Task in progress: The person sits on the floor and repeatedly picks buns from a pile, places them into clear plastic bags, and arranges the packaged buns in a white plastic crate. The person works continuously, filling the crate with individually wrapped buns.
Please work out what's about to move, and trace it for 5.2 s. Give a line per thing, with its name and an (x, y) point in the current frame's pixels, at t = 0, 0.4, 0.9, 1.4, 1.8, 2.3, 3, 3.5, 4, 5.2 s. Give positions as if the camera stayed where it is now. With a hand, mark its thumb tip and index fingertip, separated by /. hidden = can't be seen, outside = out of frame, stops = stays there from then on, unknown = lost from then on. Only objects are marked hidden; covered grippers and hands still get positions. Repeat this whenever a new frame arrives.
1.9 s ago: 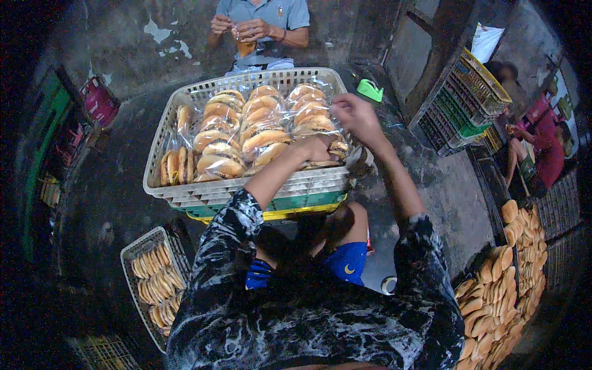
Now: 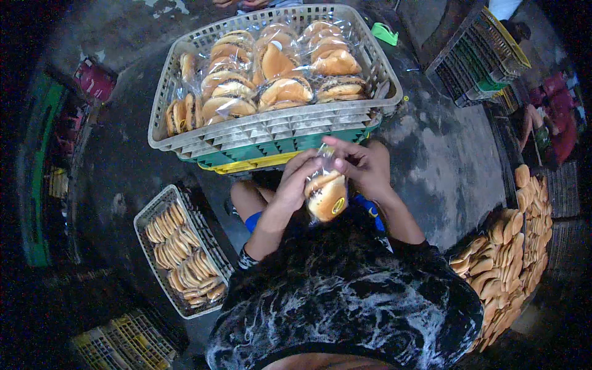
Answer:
bagged bun with yellow sticker: (326, 194) (339, 193) (337, 200) (349, 169) (333, 171) (353, 153) (349, 59) (349, 67) stops
bagged bun with yellow sticker: (336, 63) (336, 63) (336, 63) (336, 63) (336, 63) (336, 63) (336, 63) (333, 45) (335, 155) (335, 187)
left hand: (316, 157)/(322, 157) (330, 164)/(327, 150) (332, 189)/(334, 186) (334, 150)/(335, 154) (314, 150)/(318, 157) (349, 149)/(343, 140) (355, 62)/(345, 46) (360, 70)/(350, 53) (338, 171)/(324, 136) (325, 155)/(323, 154)
right hand: (333, 156)/(329, 150) (334, 160)/(335, 152) (342, 204)/(340, 195) (384, 183)/(390, 185) (389, 190)/(391, 192) (352, 141)/(347, 133) (380, 46)/(378, 41) (353, 47)/(353, 32) (358, 141)/(356, 140) (336, 146)/(338, 147)

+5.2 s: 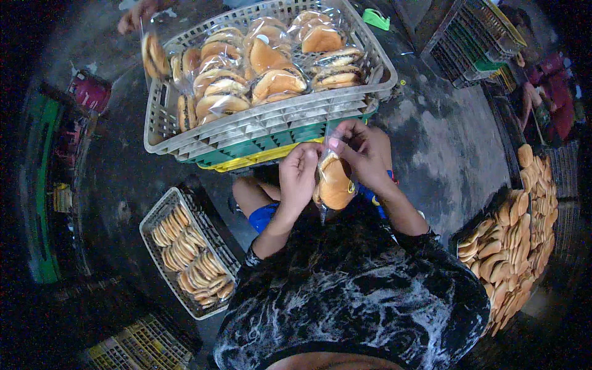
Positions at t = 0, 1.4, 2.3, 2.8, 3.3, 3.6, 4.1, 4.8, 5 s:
bagged bun with yellow sticker: (335, 182) (345, 168) (349, 149) (333, 116) (325, 45) (332, 50) stops
bagged bun with yellow sticker: (322, 40) (322, 40) (322, 40) (322, 40) (322, 40) (339, 13) (363, 131) (342, 185) (338, 184)
left hand: (323, 150)/(320, 149) (345, 142)/(341, 141) (346, 138)/(342, 130) (321, 83)/(315, 76) (336, 36)/(329, 24) (340, 31)/(326, 13) (332, 155)/(328, 124) (332, 177)/(332, 140) (334, 164)/(332, 139)
right hand: (333, 140)/(335, 141) (377, 177)/(386, 174) (351, 133)/(351, 134) (354, 115)/(341, 112) (376, 147)/(364, 147) (397, 131)/(373, 129) (374, 143)/(365, 131) (359, 147)/(351, 149) (349, 147)/(343, 143)

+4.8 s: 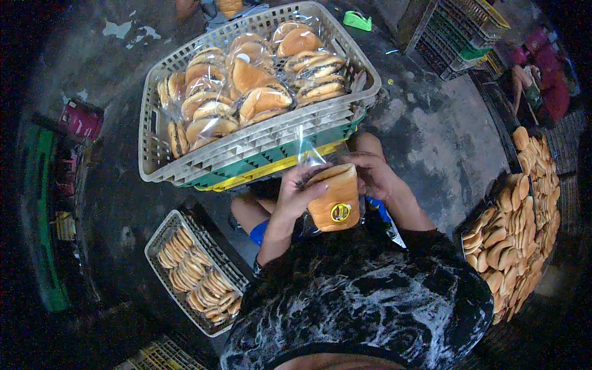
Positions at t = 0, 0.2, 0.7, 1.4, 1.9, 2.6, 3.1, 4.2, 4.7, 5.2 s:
bagged bun with yellow sticker: (334, 197) (331, 196) (333, 197) (332, 204) (349, 173) (350, 158) (344, 122) hidden (303, 50) (303, 50)
bagged bun with yellow sticker: (299, 42) (299, 42) (299, 42) (299, 42) (299, 42) (299, 42) (299, 42) (297, 16) (344, 177) (324, 193)
left hand: (322, 191)/(319, 154) (323, 179)/(319, 153) (322, 168)/(320, 161) (331, 188)/(332, 191) (331, 153)/(332, 158) (337, 152)/(334, 147) (313, 103)/(318, 104) (303, 32)/(299, 32) (323, 189)/(307, 156) (317, 182)/(307, 152)
right hand: (347, 158)/(340, 161) (337, 159)/(331, 156) (331, 161)/(333, 157) (346, 205)/(342, 192) (381, 178)/(385, 180) (360, 149)/(351, 145) (346, 129)/(346, 110) (335, 21)/(335, 12) (367, 150)/(366, 154) (328, 161)/(321, 159)

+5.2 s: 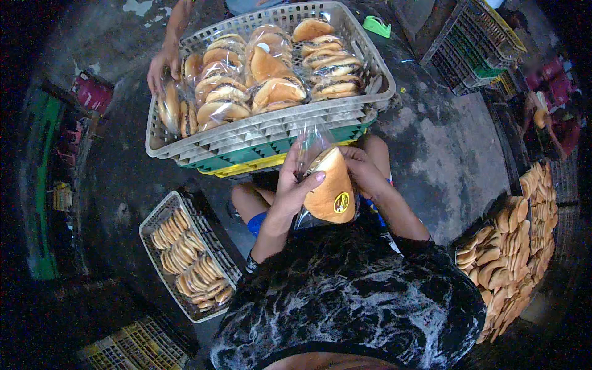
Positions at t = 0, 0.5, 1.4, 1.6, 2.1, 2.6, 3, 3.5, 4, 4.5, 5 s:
bagged bun with yellow sticker: (329, 187) (333, 198) (332, 211) (344, 203) (334, 177) (340, 168) (329, 161) (317, 41) stops
bagged bun with yellow sticker: (313, 30) (313, 30) (313, 30) (313, 30) (313, 30) (313, 30) (313, 30) (319, 28) (320, 11) (334, 181) (334, 190)
left hand: (325, 175)/(318, 144) (326, 156)/(330, 157) (339, 191)/(341, 197) (344, 177)/(347, 173) (322, 155)/(323, 151) (338, 155)/(335, 150) (335, 146)/(329, 137) (326, 12)/(321, 5) (317, 19)/(311, 6) (328, 184)/(310, 151) (322, 185)/(320, 150)
right hand: (337, 156)/(330, 154) (334, 159)/(331, 154) (350, 209)/(350, 200) (356, 180)/(358, 173) (390, 194)/(394, 190) (380, 157)/(371, 149) (339, 134)/(329, 129) (336, 77)/(352, 70) (365, 60)/(363, 59) (347, 154)/(346, 146) (346, 157)/(337, 158)

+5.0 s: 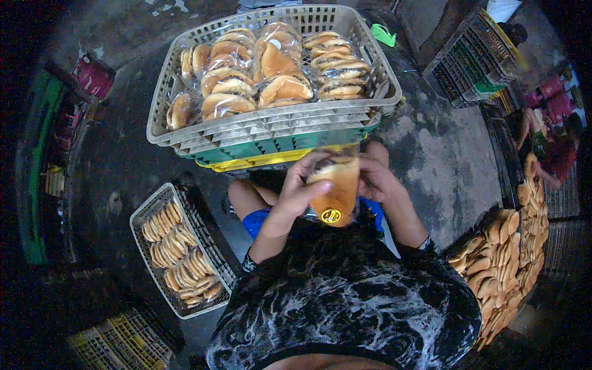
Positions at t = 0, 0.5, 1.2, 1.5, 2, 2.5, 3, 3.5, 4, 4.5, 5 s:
bagged bun with yellow sticker: (334, 191) (332, 186) (321, 205) (326, 201) (335, 185) (330, 185) (334, 174) (307, 129) (331, 19) (314, 27) (314, 27)
bagged bun with yellow sticker: (285, 92) (285, 92) (285, 92) (285, 92) (285, 92) (285, 92) (285, 92) (285, 92) (293, 87) (330, 141) (350, 169)
left hand: (328, 183)/(326, 148) (322, 159)/(318, 158) (326, 181)/(323, 181) (336, 181)/(336, 178) (339, 156)/(337, 152) (328, 156)/(328, 153) (346, 164)/(339, 152) (312, 112)/(304, 103) (288, 110)/(291, 97) (299, 155)/(295, 122) (316, 183)/(302, 148)
right hand: (351, 157)/(341, 158) (336, 159)/(329, 150) (337, 188)/(337, 181) (342, 197)/(346, 184) (381, 191)/(388, 185) (385, 214)/(389, 213) (356, 156)/(349, 145) (332, 157)/(341, 133) (358, 13)/(344, 18) (358, 132)/(329, 132) (362, 165)/(358, 168)

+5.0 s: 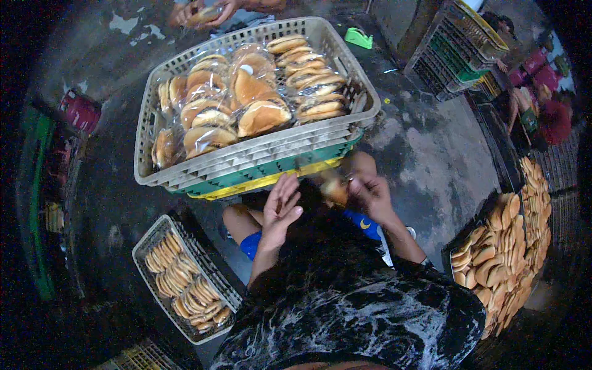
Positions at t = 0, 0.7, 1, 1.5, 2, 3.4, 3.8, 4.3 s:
bagged bun with yellow sticker: (335, 190) (324, 223) (339, 226) (324, 233) (349, 205) (250, 103) (255, 118) (252, 136)
bagged bun with yellow sticker: (264, 118) (264, 118) (264, 118) (264, 118) (264, 118) (264, 118) (265, 103) (282, 191)
left hand: (303, 208)/(286, 174) (305, 188)/(315, 189) (321, 196)/(314, 193) (327, 224)/(331, 220) (333, 187)/(333, 186) (243, 99)/(243, 97) (277, 132)/(266, 128) (286, 205)/(268, 178)
right hand: (346, 185)/(343, 188) (323, 190)/(318, 187) (326, 184)/(329, 179) (340, 233)/(335, 220) (371, 191)/(380, 188) (308, 118)/(307, 110) (275, 111)/(274, 95) (310, 175)/(310, 173)

